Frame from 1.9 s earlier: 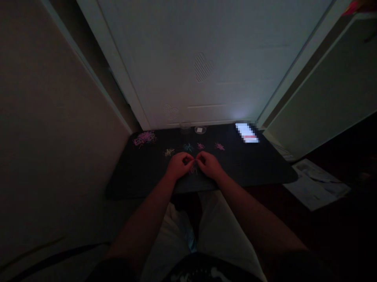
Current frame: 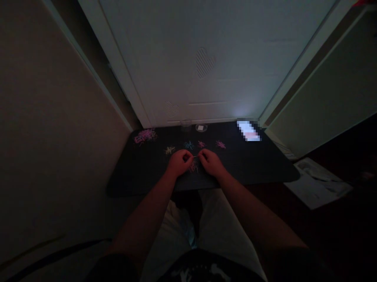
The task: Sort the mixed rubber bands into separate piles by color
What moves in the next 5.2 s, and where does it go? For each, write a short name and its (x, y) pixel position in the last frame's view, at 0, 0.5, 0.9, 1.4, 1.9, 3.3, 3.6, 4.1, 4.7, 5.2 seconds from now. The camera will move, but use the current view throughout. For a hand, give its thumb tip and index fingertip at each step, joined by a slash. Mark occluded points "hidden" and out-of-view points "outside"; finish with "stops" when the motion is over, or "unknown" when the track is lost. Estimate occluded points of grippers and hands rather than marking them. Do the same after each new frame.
purple rubber band: (196, 156) (196, 158) (195, 158) (196, 157) (196, 156) (198, 154) (199, 153) (206, 149) (196, 157) (196, 157)
right hand: (200, 156)/(198, 158) (197, 160)/(195, 157) (197, 160)/(196, 159) (198, 159)/(197, 160) (200, 157)/(199, 158) (205, 152)/(205, 154) (205, 152)/(205, 155) (207, 150)/(208, 152) (199, 157)/(198, 158) (198, 158)/(196, 160)

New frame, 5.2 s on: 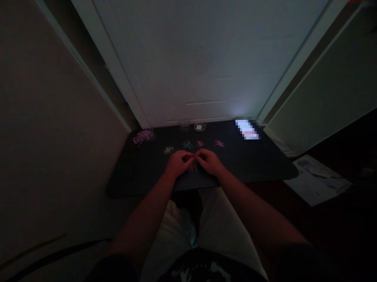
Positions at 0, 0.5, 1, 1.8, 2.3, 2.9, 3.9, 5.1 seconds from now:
purple rubber band: (195, 157) (195, 157) (196, 156) (196, 156) (196, 157) (196, 156) (196, 156) (205, 141)
right hand: (197, 158)/(195, 159) (197, 158)/(196, 159) (197, 158)/(195, 156) (198, 157)/(195, 157) (198, 158)/(197, 159) (198, 158)/(197, 159) (198, 158)/(196, 159) (206, 142)/(205, 143)

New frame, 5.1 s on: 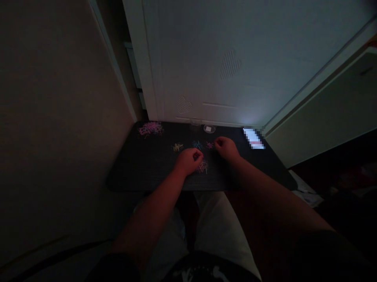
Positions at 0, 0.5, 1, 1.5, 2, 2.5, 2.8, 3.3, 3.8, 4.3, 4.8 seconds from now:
purple rubber band: (215, 143) (223, 146) hidden hidden hidden hidden hidden hidden hidden hidden hidden
left hand: (202, 156)/(202, 157) (200, 155)/(202, 155) (198, 165)/(202, 158) (200, 166)/(201, 159) (201, 161)/(199, 160) stops
right hand: (216, 144)/(214, 145) (224, 149)/(220, 146) (207, 164)/(205, 163) (209, 159)/(206, 158) (201, 158)/(200, 158) (201, 160)/(200, 160) (204, 158)/(203, 157) (202, 160)/(201, 160) stops

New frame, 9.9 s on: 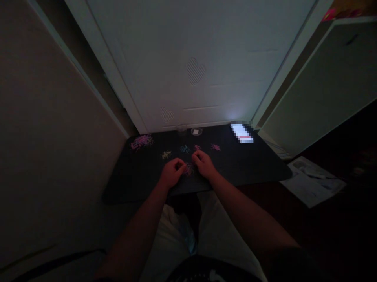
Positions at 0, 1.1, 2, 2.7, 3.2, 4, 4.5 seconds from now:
yellow rubber band: (187, 162) (187, 163) (187, 163) (183, 165) (182, 163) (162, 155) (164, 155)
left hand: (186, 166)/(185, 167) (185, 167)/(185, 167) (185, 167)/(184, 168) (184, 167)/(182, 168) (183, 164)/(181, 165) (162, 155)/(161, 155) (163, 157)/(162, 157)

